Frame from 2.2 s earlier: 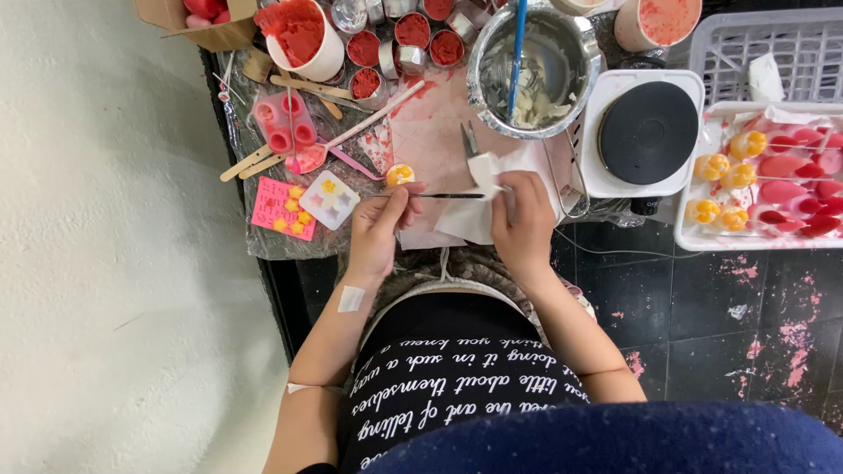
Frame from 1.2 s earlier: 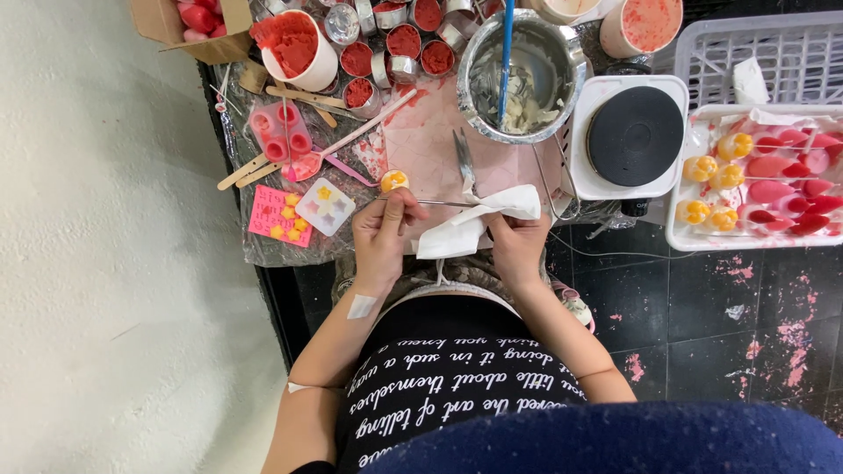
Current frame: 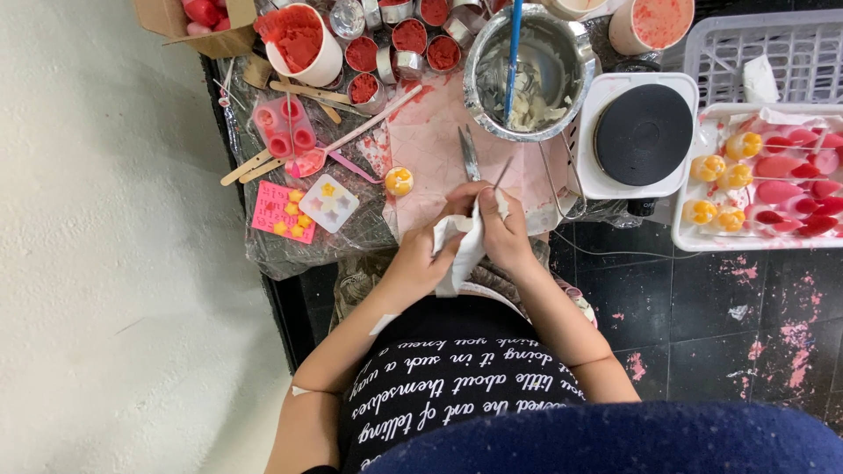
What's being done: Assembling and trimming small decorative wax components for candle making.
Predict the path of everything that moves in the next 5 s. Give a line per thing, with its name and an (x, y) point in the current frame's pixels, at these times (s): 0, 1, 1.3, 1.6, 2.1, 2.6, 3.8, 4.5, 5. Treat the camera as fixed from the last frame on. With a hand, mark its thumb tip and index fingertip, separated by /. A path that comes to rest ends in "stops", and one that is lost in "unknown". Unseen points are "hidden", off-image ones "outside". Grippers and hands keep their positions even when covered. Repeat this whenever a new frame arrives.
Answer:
thin metal tool: (501, 176) (440, 168) (421, 165) (427, 161) (438, 184) (425, 181) (422, 182) stops
white tissue: (460, 248) (480, 223) (463, 215) (485, 249) (500, 257) (434, 185) (441, 188) (489, 235) (490, 240)
left hand: (461, 239)/(465, 221) (385, 201)/(380, 188) (402, 189)/(390, 176) (404, 183)/(397, 175) (412, 186)/(409, 179) stops
right hand: (485, 191)/(451, 201) (468, 193)/(473, 165) (452, 183)/(442, 161) (457, 171)/(445, 157) (467, 192)/(454, 180) (437, 191)/(430, 172) (419, 188)/(422, 177) stops

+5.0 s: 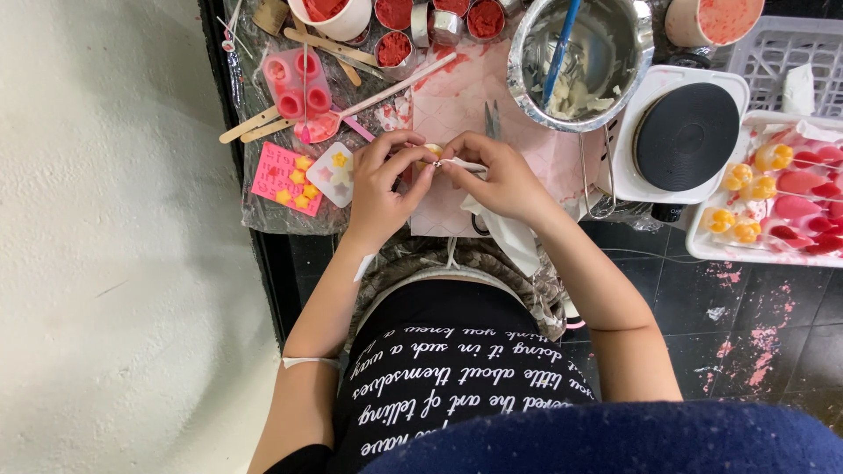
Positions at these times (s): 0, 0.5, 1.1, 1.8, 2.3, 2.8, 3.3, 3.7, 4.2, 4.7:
yellow and white paw candle: (432, 153) (433, 154) (432, 152) (430, 152) (422, 168) (423, 166) (422, 167) (426, 164) (427, 166) (438, 172)
thin metal tool: (439, 162) hidden hidden hidden (426, 168) (427, 166) (426, 166) (462, 171) (484, 125) (465, 131)
white tissue: (510, 234) (462, 159) (451, 175) (460, 174) (482, 239) (479, 233) (479, 234) (519, 250) (504, 227) (495, 244)
left hand: (432, 171)/(430, 159) (430, 169)/(429, 156) (430, 168)/(429, 159) (427, 170)/(431, 154) (428, 187)/(428, 150) (435, 182)/(426, 151) (433, 183)/(425, 151) (437, 179)/(423, 150) (438, 190)/(412, 134) (438, 199)/(417, 124)
right hand: (445, 171)/(445, 159) (446, 175)/(442, 168) (445, 176)/(443, 162) (440, 167)/(441, 155) (437, 176)/(440, 166) (439, 172)/(442, 164) (437, 172)/(442, 165) (465, 182)/(470, 158) (482, 159)/(487, 138) (475, 172)/(466, 155)

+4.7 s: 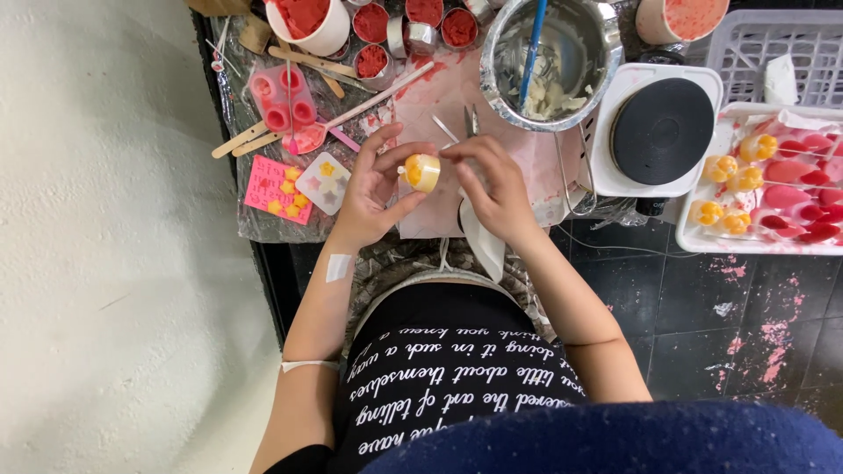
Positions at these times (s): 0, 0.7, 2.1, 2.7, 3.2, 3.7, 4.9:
yellow and white paw candle: (421, 171) (450, 180) (438, 170) (440, 168) (443, 167) (444, 174) (418, 177)
thin metal tool: (447, 130) (429, 187) (457, 134) (475, 119) (451, 134) (449, 136) hidden
white tissue: (482, 240) (506, 247) (488, 237) (491, 227) (482, 253) (477, 245) (470, 214)
left hand: (424, 198)/(399, 125) (454, 204)/(439, 140) (439, 186)/(421, 140) (443, 187)/(417, 133) (445, 192)/(417, 122) (444, 192)/(430, 149) (429, 197)/(393, 136)
right hand: (460, 170)/(450, 153) (470, 164)/(440, 170) (454, 178)/(456, 167) (476, 168)/(479, 155) (465, 189)/(463, 152) (464, 182)/(459, 153) (483, 178)/(475, 140)

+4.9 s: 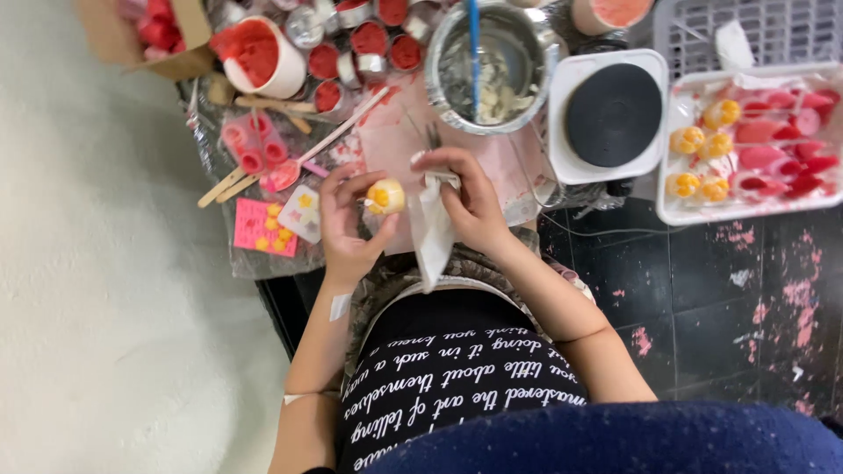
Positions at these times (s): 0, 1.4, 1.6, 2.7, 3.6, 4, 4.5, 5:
yellow and white paw candle: (385, 198) hidden hidden (701, 103) stops
yellow and white paw candle: (713, 188) (757, 175) (755, 171) (506, 155) (347, 208) (347, 183) (332, 174) (330, 169)
thin metal tool: hidden outside outside (548, 72) (256, 106) stops
white tissue: (433, 226) (799, 216) (803, 207) hidden (273, 214) stops
black-handled scissors: (433, 138) (433, 138) (433, 138) (433, 138) (433, 138) (433, 138) (416, 185) (432, 183)
left hand: (395, 215)/(350, 165) (683, 106)/(706, 98) (692, 105)/(707, 97) (480, 186)/(494, 159) (345, 202)/(341, 194) (345, 179)/(335, 166) (325, 176)/(324, 161) (320, 172)/(323, 162)
right hand: (445, 190)/(429, 157) (737, 188)/(761, 180) (749, 181)/(759, 175) (504, 185)/(505, 161) (418, 186)/(404, 155) (439, 212)/(458, 197) (447, 227)/(463, 192) (465, 213)/(469, 176)

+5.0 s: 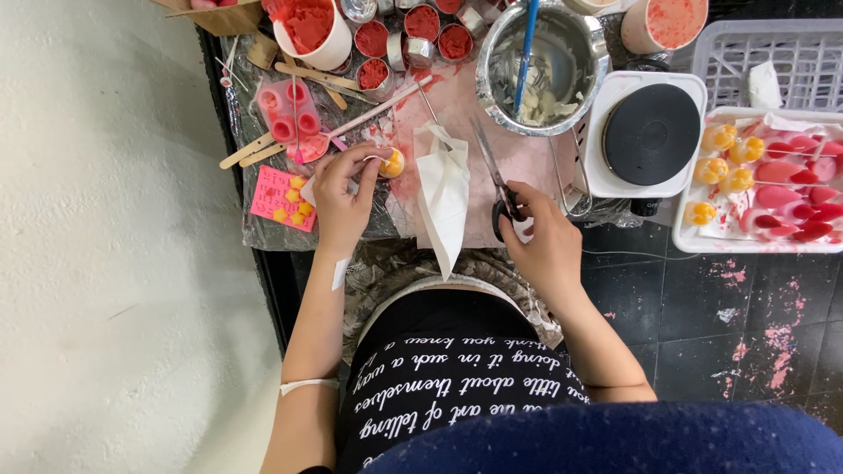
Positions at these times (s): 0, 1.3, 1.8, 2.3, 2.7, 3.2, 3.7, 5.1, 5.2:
yellow and white paw candle: (390, 162) (390, 174) (385, 173) (386, 174) (386, 174) (386, 172) (386, 173) (375, 170) (372, 172)
black-handled scissors: (499, 184) (443, 187) (431, 185) (432, 186) (427, 186) (426, 185) (426, 185) (489, 170) (486, 171)
left hand: (377, 163)/(381, 154) (388, 164)/(388, 156) (395, 169)/(387, 163) (392, 165)/(388, 157) (392, 165)/(387, 156) (391, 164)/(385, 157) (393, 167)/(386, 158) (392, 181)/(361, 130) (389, 182)/(355, 127)
right hand: (503, 217)/(513, 184) (464, 224)/(457, 188) (451, 218)/(442, 181) (455, 216)/(443, 181) (451, 220)/(442, 184) (449, 217)/(443, 183) (450, 218)/(442, 183) (497, 211)/(515, 189) (494, 214)/(508, 187)

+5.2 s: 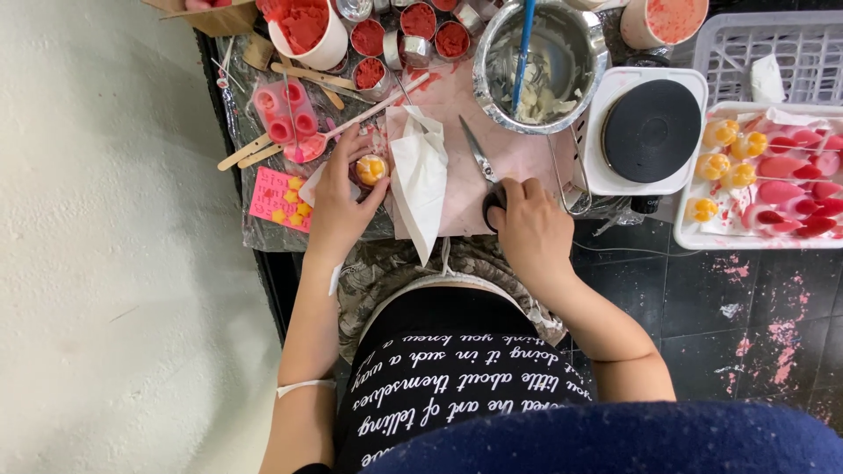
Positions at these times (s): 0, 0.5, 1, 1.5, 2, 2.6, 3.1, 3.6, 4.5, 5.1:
yellow and white paw candle: (370, 170) (367, 169) (404, 172) (456, 174) (452, 178) (452, 178) (452, 177) (450, 176) stops
thin metal tool: (403, 92) (413, 101) (428, 121) (445, 143) (464, 168) (452, 173) (464, 177) (457, 174) (444, 168) (442, 165)
white tissue: (419, 176) (414, 186) (470, 216) (508, 237) (495, 215) (480, 218) (496, 225) stops
black-handled scissors: (485, 169) (483, 144) stops
left hand: (388, 180)/(352, 125) (379, 185)/(315, 126) (419, 188)/(375, 122) (448, 187)/(438, 145) (446, 173)/(445, 160) (440, 172)/(436, 148) (447, 177)/(443, 159) (439, 174)/(438, 159) (452, 178)/(432, 136) (450, 177)/(436, 139)
right hand: (493, 212)/(507, 184) (426, 159)/(437, 132) (511, 205)/(510, 177) (526, 214)/(525, 192) (499, 200)/(495, 171) (480, 184)/(477, 163) (476, 187)/(482, 174) (455, 181)/(473, 168) (468, 182)/(466, 176) (472, 180)/(458, 168)

